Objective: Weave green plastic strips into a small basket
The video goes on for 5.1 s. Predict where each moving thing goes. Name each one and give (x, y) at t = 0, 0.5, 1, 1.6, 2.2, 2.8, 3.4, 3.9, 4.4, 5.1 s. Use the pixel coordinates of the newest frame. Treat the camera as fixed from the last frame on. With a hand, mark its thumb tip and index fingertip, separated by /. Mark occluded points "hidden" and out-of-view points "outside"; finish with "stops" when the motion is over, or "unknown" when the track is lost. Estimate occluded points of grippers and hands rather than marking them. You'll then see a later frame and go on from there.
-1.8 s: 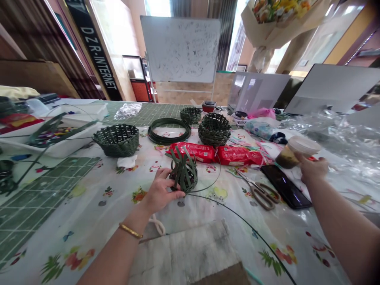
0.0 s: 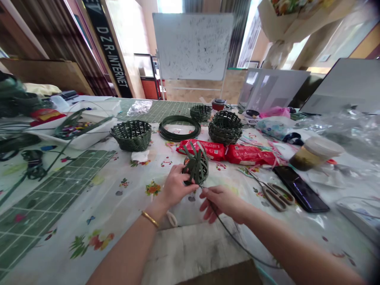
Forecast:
long green plastic strip: (229, 231) (219, 168) (251, 215) (252, 217) (231, 165) (225, 211) (226, 211) (227, 140) (222, 136) (254, 185)
left hand: (197, 186)/(194, 183) (197, 187)/(198, 181) (195, 186)/(195, 182) (196, 187)/(197, 181) (199, 189)/(198, 182) (202, 186)/(197, 186) (197, 185)/(199, 185) (199, 183)/(197, 185) (202, 183)/(198, 186) (202, 183)/(202, 181)
right hand: (202, 191)/(201, 199) (205, 181)/(198, 179) (205, 181)/(207, 184) (204, 190)/(196, 181) (199, 183)/(199, 185) (199, 179)/(205, 188) (201, 183)/(205, 188) (202, 181)/(208, 187) (206, 186)/(207, 189) (205, 187)/(207, 190)

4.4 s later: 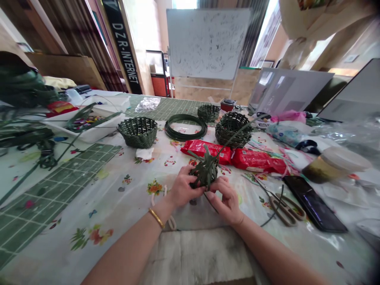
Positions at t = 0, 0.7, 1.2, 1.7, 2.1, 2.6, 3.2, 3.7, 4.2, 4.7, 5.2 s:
unfinished green woven basket: (206, 171) (204, 170) (205, 170) (201, 167) (202, 166) (202, 166) (202, 167) (202, 167) (209, 179) (207, 185) (207, 185)
long green plastic strip: (230, 140) (262, 197) (256, 199) (230, 200) (218, 191) (258, 203) (254, 200) (250, 188) (247, 173) (246, 175) (247, 177)
left hand: (205, 188)/(201, 190) (206, 188)/(205, 185) (207, 187)/(202, 188) (201, 181)/(197, 183) (202, 181)/(199, 183) (202, 179)/(199, 181) (199, 184)/(201, 177) (199, 185)/(201, 180) (198, 198)/(199, 172) (208, 208)/(207, 176) (212, 209)/(208, 178)
right hand: (210, 192)/(210, 195) (209, 193)/(210, 197) (214, 197)/(206, 191) (231, 170)/(233, 169) (216, 182)/(219, 170) (207, 183)/(210, 191) (204, 183)/(215, 194) (205, 183)/(218, 193) (221, 178)/(236, 190) (217, 183)/(231, 196) (217, 184)/(230, 199)

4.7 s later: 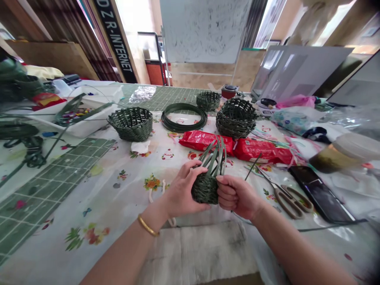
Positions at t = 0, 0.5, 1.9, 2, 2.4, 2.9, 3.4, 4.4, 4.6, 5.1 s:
unfinished green woven basket: (208, 180) (207, 180) (206, 193) (206, 195) (199, 199) (198, 176) (201, 179) (205, 179) (206, 179) (210, 179)
long green plastic strip: (252, 169) (252, 171) (271, 193) (286, 207) (290, 192) (236, 170) (214, 189) (236, 152) (233, 167) (240, 169)
left hand: (208, 204)/(207, 171) (213, 206)/(208, 173) (206, 185)/(209, 181) (206, 186)/(208, 186) (204, 187)/(203, 188) (200, 177)/(203, 178) (203, 185)/(205, 188) (201, 182)/(203, 183) (204, 184)/(205, 187) (204, 184)/(204, 191)
right hand: (219, 178)/(234, 192) (219, 179)/(233, 195) (217, 184)/(214, 190) (218, 186)/(213, 190) (213, 183)/(212, 182) (213, 181)/(207, 193) (210, 184)/(201, 172) (206, 185)/(202, 177) (209, 185)/(205, 179) (213, 181)/(214, 188)

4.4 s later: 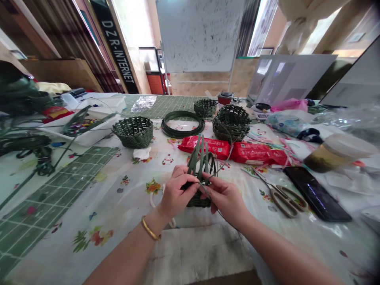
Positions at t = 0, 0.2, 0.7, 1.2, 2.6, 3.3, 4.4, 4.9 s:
unfinished green woven basket: (201, 180) (202, 181) (205, 180) (205, 183) (210, 173) (206, 165) stops
long green plastic strip: (229, 154) (226, 169) (232, 170) (226, 162) (264, 206) (249, 184) stops
left hand: (197, 184)/(199, 185) (200, 185)/(201, 187) (200, 185)/(200, 191) (200, 184)/(203, 184) (205, 190)/(206, 185) (195, 176)/(195, 168) (196, 177)/(199, 175) (201, 181)/(203, 176)
right hand: (201, 185)/(199, 179) (204, 185)/(201, 181) (207, 182)/(210, 189) (211, 183)/(209, 179) (213, 187)/(212, 192) (209, 181)/(208, 180) (206, 181)/(205, 185) (208, 180)/(207, 182)

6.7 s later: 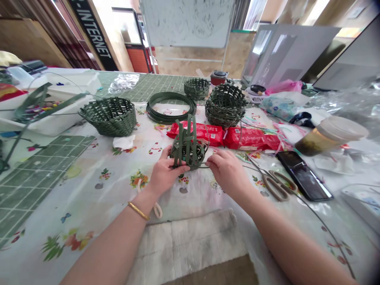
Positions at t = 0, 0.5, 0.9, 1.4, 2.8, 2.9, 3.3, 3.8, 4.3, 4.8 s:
long green plastic strip: (208, 165) (221, 158) (219, 157) (218, 157) (227, 179) (227, 182) (226, 179) (217, 167) (224, 153) (232, 182)
left hand: (189, 166)/(187, 164) (188, 165)/(185, 162) (188, 165)/(185, 163) (188, 166)/(186, 164) (190, 176)/(188, 170) (189, 175)/(189, 168) (191, 175)/(191, 166) (190, 170)/(187, 166) (193, 174)/(192, 168) (194, 176)/(192, 170)
right hand: (208, 162)/(208, 165) (200, 165)/(196, 170) (196, 171)/(196, 167) (198, 170)/(195, 165) (197, 174)/(193, 175) (199, 174)/(193, 174) (199, 173)/(195, 173) (198, 173)/(202, 185) (200, 170)/(198, 170) (198, 171)/(201, 164)

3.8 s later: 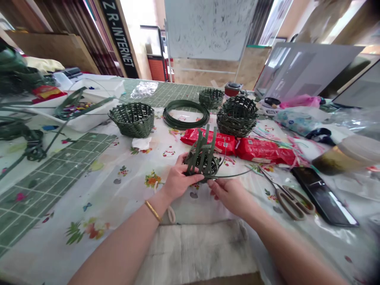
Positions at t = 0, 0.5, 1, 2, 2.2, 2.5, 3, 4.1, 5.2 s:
unfinished green woven basket: (203, 161) (205, 163) (206, 162) (208, 163) (207, 163) (205, 162) (197, 154) (199, 155) (201, 156)
long green plastic strip: (230, 176) (240, 162) (246, 191) (265, 223) (253, 201) (241, 182) (229, 168) (256, 191) (269, 205)
left hand: (203, 175)/(201, 172) (206, 180)/(205, 174) (207, 182)/(206, 175) (210, 184)/(208, 176) (209, 182)/(208, 176) (205, 177)/(203, 173) (198, 169)/(196, 165) (198, 164)/(199, 165) (178, 162)/(183, 163)
right hand: (211, 179)/(213, 192) (214, 176)/(212, 176) (212, 177)/(215, 171) (217, 175)/(216, 171) (217, 176)/(217, 171) (218, 175)/(222, 181) (244, 163)/(245, 165) (208, 170)/(214, 177) (203, 170)/(212, 184)

